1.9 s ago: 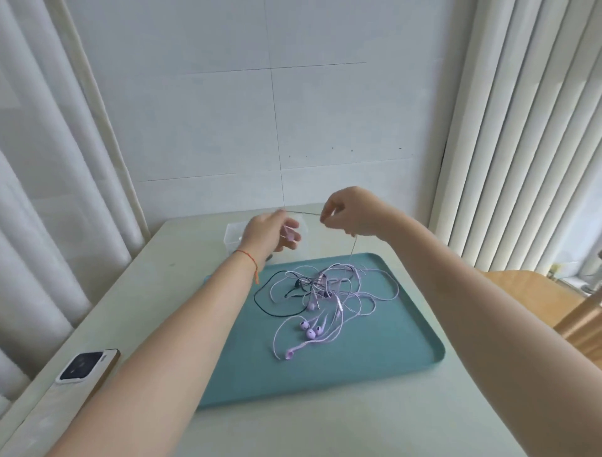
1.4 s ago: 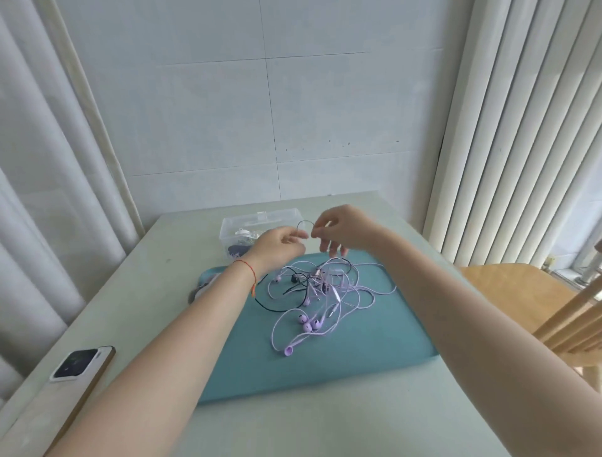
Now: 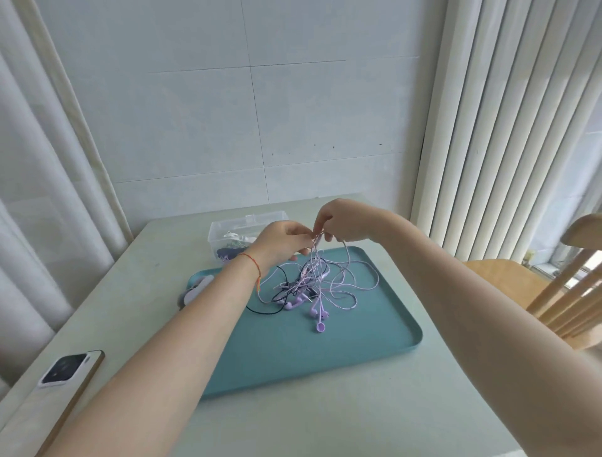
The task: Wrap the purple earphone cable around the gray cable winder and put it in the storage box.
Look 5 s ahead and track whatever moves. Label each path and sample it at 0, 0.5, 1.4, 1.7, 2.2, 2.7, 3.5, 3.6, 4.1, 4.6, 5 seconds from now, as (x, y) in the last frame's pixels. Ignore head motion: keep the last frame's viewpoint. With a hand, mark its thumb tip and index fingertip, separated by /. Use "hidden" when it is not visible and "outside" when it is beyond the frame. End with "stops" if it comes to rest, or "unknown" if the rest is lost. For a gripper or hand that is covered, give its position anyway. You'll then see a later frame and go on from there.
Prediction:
purple earphones: (314, 250) (308, 234) (299, 195) (293, 232) (279, 218) (266, 216) (287, 234) (283, 234) (300, 246) (279, 216) (276, 239)
left hand: (313, 239)/(314, 237) (287, 234)/(299, 223) (281, 182)/(281, 187) (296, 231)/(292, 236) (273, 246)/(269, 250) (273, 146)/(282, 152) (291, 242)/(284, 246) (281, 241)/(276, 246) (283, 242)/(284, 247) (259, 230)/(266, 238) (287, 190)/(292, 199)
right hand: (329, 225)/(315, 236) (321, 172)/(298, 172) (321, 225)/(309, 216) (288, 235)/(275, 208) (346, 134)/(336, 146) (326, 197)/(325, 196) (284, 239)/(281, 238) (295, 230)/(286, 231) (307, 229)/(295, 220) (347, 189)/(344, 191) (297, 198)/(280, 183)

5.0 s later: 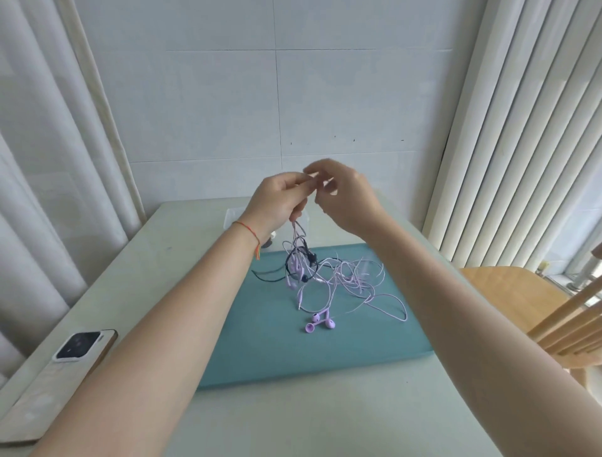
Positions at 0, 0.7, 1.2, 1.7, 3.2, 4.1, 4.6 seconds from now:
purple earphones: (298, 231) (311, 227) (302, 229) (317, 236) (303, 226) (308, 241) (309, 246)
black earphones: (297, 262) (288, 262) (270, 283) (270, 283) (284, 269) (296, 282) (296, 285)
left hand: (314, 181)/(318, 191) (276, 253)/(280, 249) (287, 242)/(290, 218) (261, 228)/(271, 223) (303, 258)/(304, 247) (306, 259)/(305, 256) (312, 267)/(309, 262)
right hand: (323, 190)/(306, 173) (325, 177)/(318, 180) (318, 177)/(313, 177) (326, 173)/(322, 175) (316, 172)/(311, 189) (312, 191)/(307, 202) (309, 200)/(312, 214)

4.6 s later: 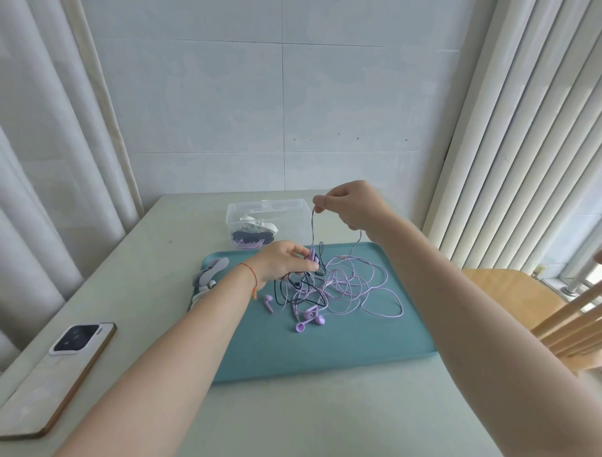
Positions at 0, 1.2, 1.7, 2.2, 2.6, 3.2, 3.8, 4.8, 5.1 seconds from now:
purple earphones: (313, 243) (295, 234) (302, 240) (295, 242) (299, 231) (320, 231) (301, 233) (280, 249) (280, 257)
black earphones: (301, 283) (289, 263) (297, 273) (296, 277) (296, 275) (293, 274) (283, 279) stops
left hand: (316, 264)/(312, 259) (281, 227)/(285, 228) (271, 229)/(274, 242) (297, 250)/(294, 253) (299, 244)/(299, 241) (277, 259)/(283, 252) (300, 217)/(309, 229) (283, 212)/(291, 215) (297, 227)/(302, 236)
right hand: (316, 197)/(319, 211) (304, 225)/(306, 233) (303, 209)/(300, 218) (300, 225)/(299, 233) (307, 200)/(302, 206) (334, 195)/(331, 206) (304, 209)/(308, 219) (311, 221)/(296, 216) (305, 219)/(289, 207)

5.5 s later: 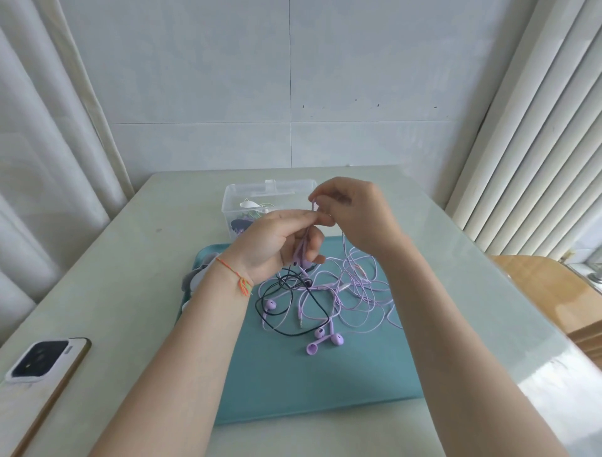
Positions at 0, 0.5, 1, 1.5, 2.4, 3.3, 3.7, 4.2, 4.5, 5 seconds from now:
purple earphones: (304, 245) (284, 215) (287, 232) (291, 236) (292, 221) (294, 239) (302, 236) (298, 225) (299, 225) (306, 230)
left hand: (318, 217)/(333, 229) (273, 183)/(291, 175) (290, 205)/(306, 210) (296, 212)/(309, 219) (281, 181)/(305, 178) (298, 206)/(315, 215) (307, 219)/(316, 233) (296, 195)/(294, 218) (293, 191)/(292, 216) (309, 208)/(318, 218)
right hand: (322, 201)/(313, 202) (301, 228)/(290, 239) (306, 222)/(302, 232) (301, 211)/(308, 222) (302, 223)/(305, 241) (309, 221)/(307, 227) (311, 220)/(315, 221) (306, 206)/(298, 214) (306, 210)/(299, 201) (313, 209)/(310, 208)

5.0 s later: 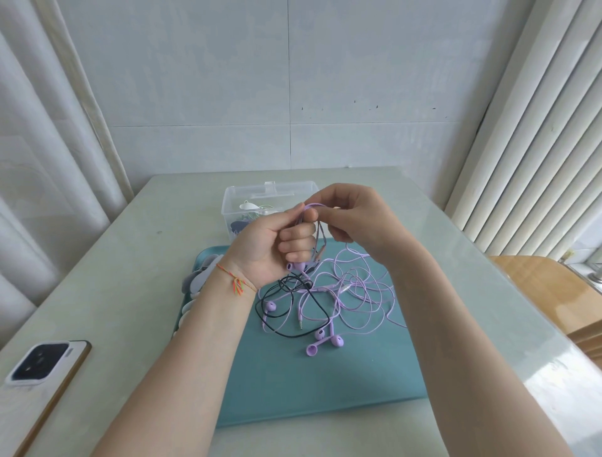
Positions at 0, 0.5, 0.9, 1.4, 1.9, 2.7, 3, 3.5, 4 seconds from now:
purple earphones: (306, 231) (306, 233) (295, 226) (287, 219) (296, 224) (299, 222) (285, 217) (288, 232) (275, 222)
left hand: (308, 209)/(318, 219) (306, 204)/(316, 219) (291, 190)/(309, 202) (279, 188)/(289, 203) (288, 192)/(286, 211) (290, 190)/(297, 201) (264, 183)/(280, 172) (283, 195)/(300, 198) (258, 188)/(274, 182)
right hand: (312, 210)/(310, 209) (310, 200)/(309, 209) (305, 205)/(300, 222) (302, 210)/(305, 229) (313, 199)/(304, 208) (331, 197)/(319, 205) (299, 235)/(294, 251) (311, 231)/(312, 239) (288, 265)/(285, 268)

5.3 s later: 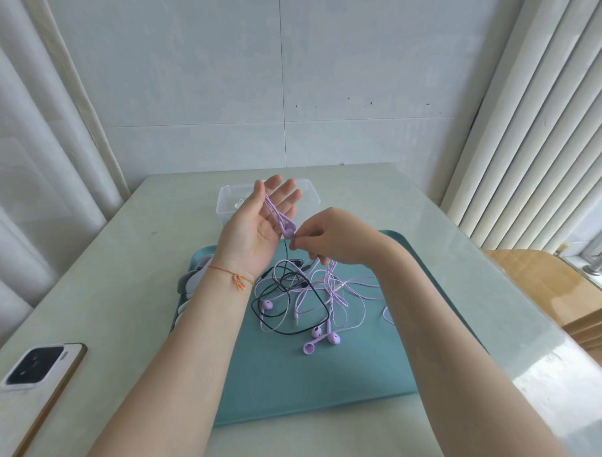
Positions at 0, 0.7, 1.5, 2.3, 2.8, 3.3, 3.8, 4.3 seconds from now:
purple earphones: (282, 220) (287, 245) (278, 219) (270, 219) (278, 228) (275, 227) (273, 221) (276, 230)
left hand: (262, 182)/(284, 181) (295, 207)/(305, 224) (255, 178)/(273, 184) (248, 185)/(271, 184) (263, 192)/(283, 199) (262, 186)/(282, 195) (258, 185)/(278, 189) (259, 189)/(279, 200)
right hand: (297, 240)/(295, 250) (299, 228)/(306, 235) (293, 233)/(296, 249) (302, 242)/(293, 251) (301, 236)/(295, 249) (290, 241)/(296, 247) (276, 237)/(291, 239) (309, 239)/(306, 240)

